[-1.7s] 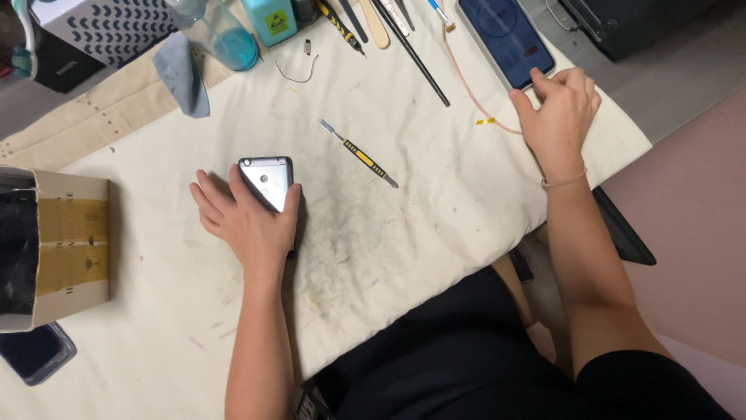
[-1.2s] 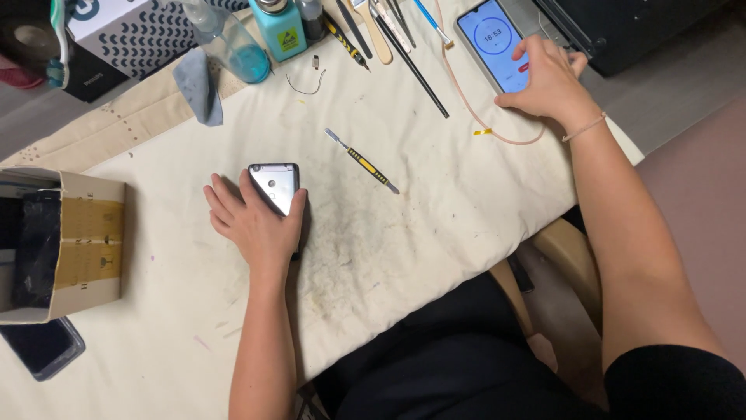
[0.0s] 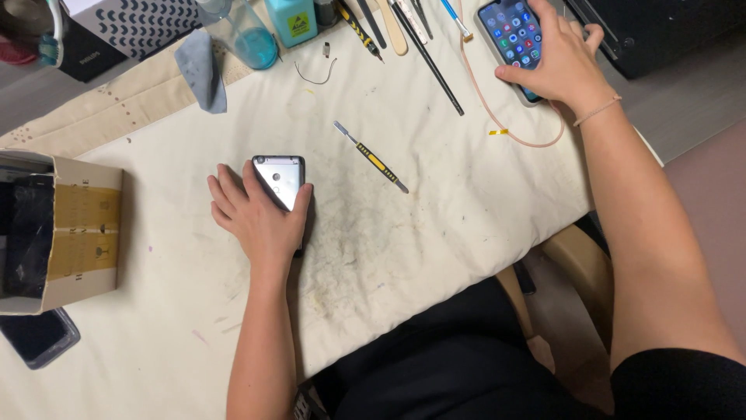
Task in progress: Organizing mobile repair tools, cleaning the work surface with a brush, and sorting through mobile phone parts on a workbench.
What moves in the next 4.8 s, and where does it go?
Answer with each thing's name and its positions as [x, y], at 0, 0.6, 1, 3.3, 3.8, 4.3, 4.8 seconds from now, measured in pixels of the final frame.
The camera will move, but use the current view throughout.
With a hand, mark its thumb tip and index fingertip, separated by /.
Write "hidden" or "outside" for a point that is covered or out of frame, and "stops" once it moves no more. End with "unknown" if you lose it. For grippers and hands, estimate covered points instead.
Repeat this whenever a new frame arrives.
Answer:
silver phone with cracked black screen: [281, 195] [281, 195] [281, 195] [281, 195] [279, 189] [253, 205] [268, 219]
smartphone with lit screen in a clear case: [516, 44] [519, 43] [520, 44] outside outside outside outside
yellow and black metal pry tool: [373, 157] [373, 157] [373, 157] [373, 157] [373, 157] [373, 157] [350, 142]
left hand: [309, 185]/[247, 163] [309, 185]/[247, 165] [309, 186]/[248, 164] outside [307, 192]/[252, 174] [252, 180]/[226, 171] [253, 191]/[241, 177]
right hand: [498, 74]/[528, 4] [506, 81]/[533, 51] [507, 85]/[557, 44] outside outside unknown

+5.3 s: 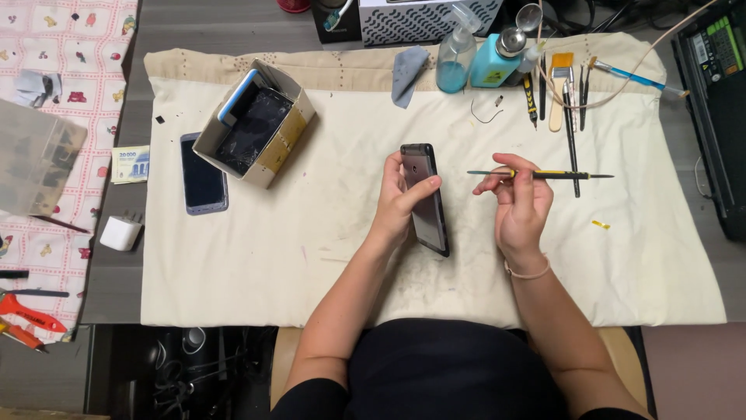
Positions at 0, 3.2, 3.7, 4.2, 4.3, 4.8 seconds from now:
silver phone with cracked black screen: [425, 201] [404, 171] [407, 189] [399, 183] [370, 168] [358, 161]
yellow and black metal pry tool: [541, 175] hidden [489, 209] [475, 198] [460, 165] [415, 35]
left hand: [437, 180]/[415, 158] [407, 153]/[416, 141] [410, 166]/[417, 144] [392, 158]/[397, 140] [362, 150]/[376, 136] [342, 145]/[361, 133]

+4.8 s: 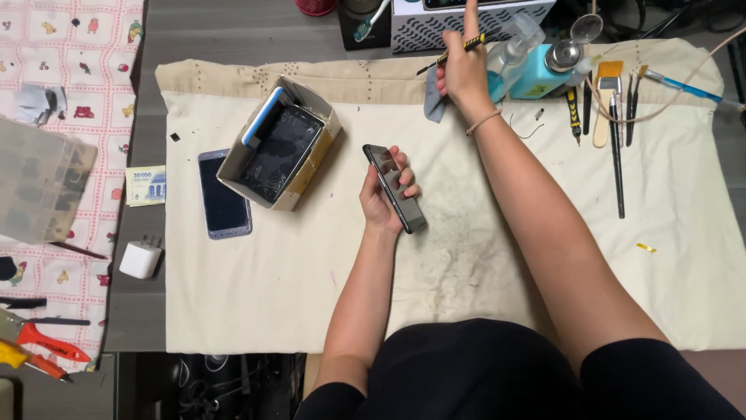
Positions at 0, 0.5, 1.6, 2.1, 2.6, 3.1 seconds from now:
silver phone with cracked black screen: [394, 189] [400, 193] [412, 195] stops
yellow and black metal pry tool: [459, 51] [454, 182] [478, 196] hidden hidden hidden
left hand: [373, 168]/[393, 153] [388, 169]/[395, 144] [408, 170]/[410, 143] [402, 170]/[411, 143] [405, 163]/[414, 140] [408, 166]/[414, 141]
right hand: [449, 37]/outside [417, 174]/[417, 155] [435, 187]/[435, 187] unknown

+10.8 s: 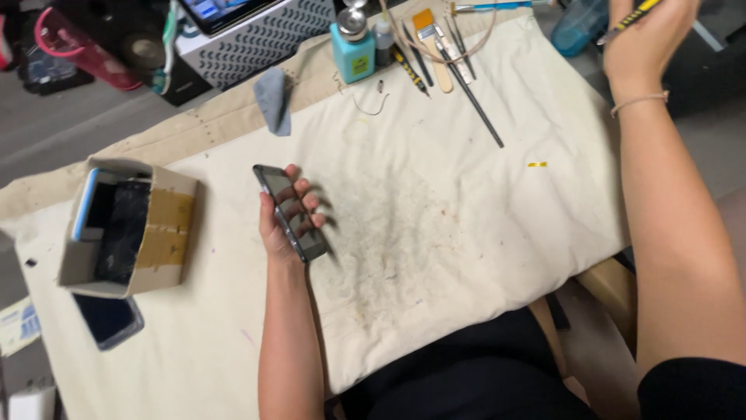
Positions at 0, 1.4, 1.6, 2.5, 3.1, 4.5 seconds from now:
silver phone with cracked black screen: [290, 212] [295, 216] [296, 214] [314, 199] [301, 195] [283, 192]
yellow and black metal pry tool: [635, 15] [274, 54] [290, 58] [345, 158] [337, 171] [348, 203]
clear spray bottle with blue liquid: [582, 23] hidden hidden [500, 83] hidden hidden
left hand: [262, 195]/[291, 170] [273, 200]/[280, 170] [276, 196]/[282, 169] [274, 168]/[287, 148] [258, 169]/[269, 146] [242, 169]/[265, 150]
right hand: outside [280, 59]/[250, 5] [284, 63]/[262, 8] [318, 163]/[325, 157] [308, 180]/[315, 171] [322, 209]/[332, 200]

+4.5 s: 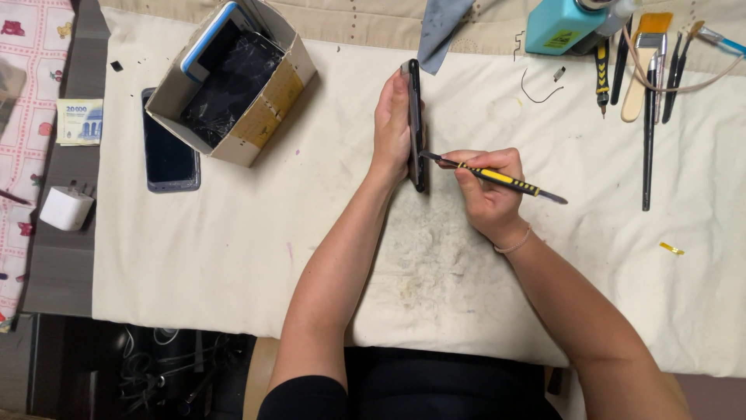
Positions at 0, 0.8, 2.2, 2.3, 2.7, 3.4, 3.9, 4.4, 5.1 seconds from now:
silver phone with cracked black screen: [416, 125] [412, 125] [403, 109] stops
yellow and black metal pry tool: [494, 177] [494, 201] [487, 190] [486, 191] [489, 188] [491, 189] [502, 183] [503, 180] [513, 175]
left hand: [397, 78]/[421, 70] [390, 83]/[420, 75] [346, 98]/[411, 80] [344, 100]/[408, 81] [343, 100]/[410, 80] [343, 99]/[409, 81] [347, 96]/[412, 83] stops
right hand: [460, 168]/[477, 165] [462, 190]/[467, 190] [462, 174]/[459, 159] [460, 176]/[456, 169] [463, 174]/[461, 167] [456, 174]/[461, 170] [474, 166]/[474, 162] [466, 161]/[473, 162] [484, 157]/[483, 155]

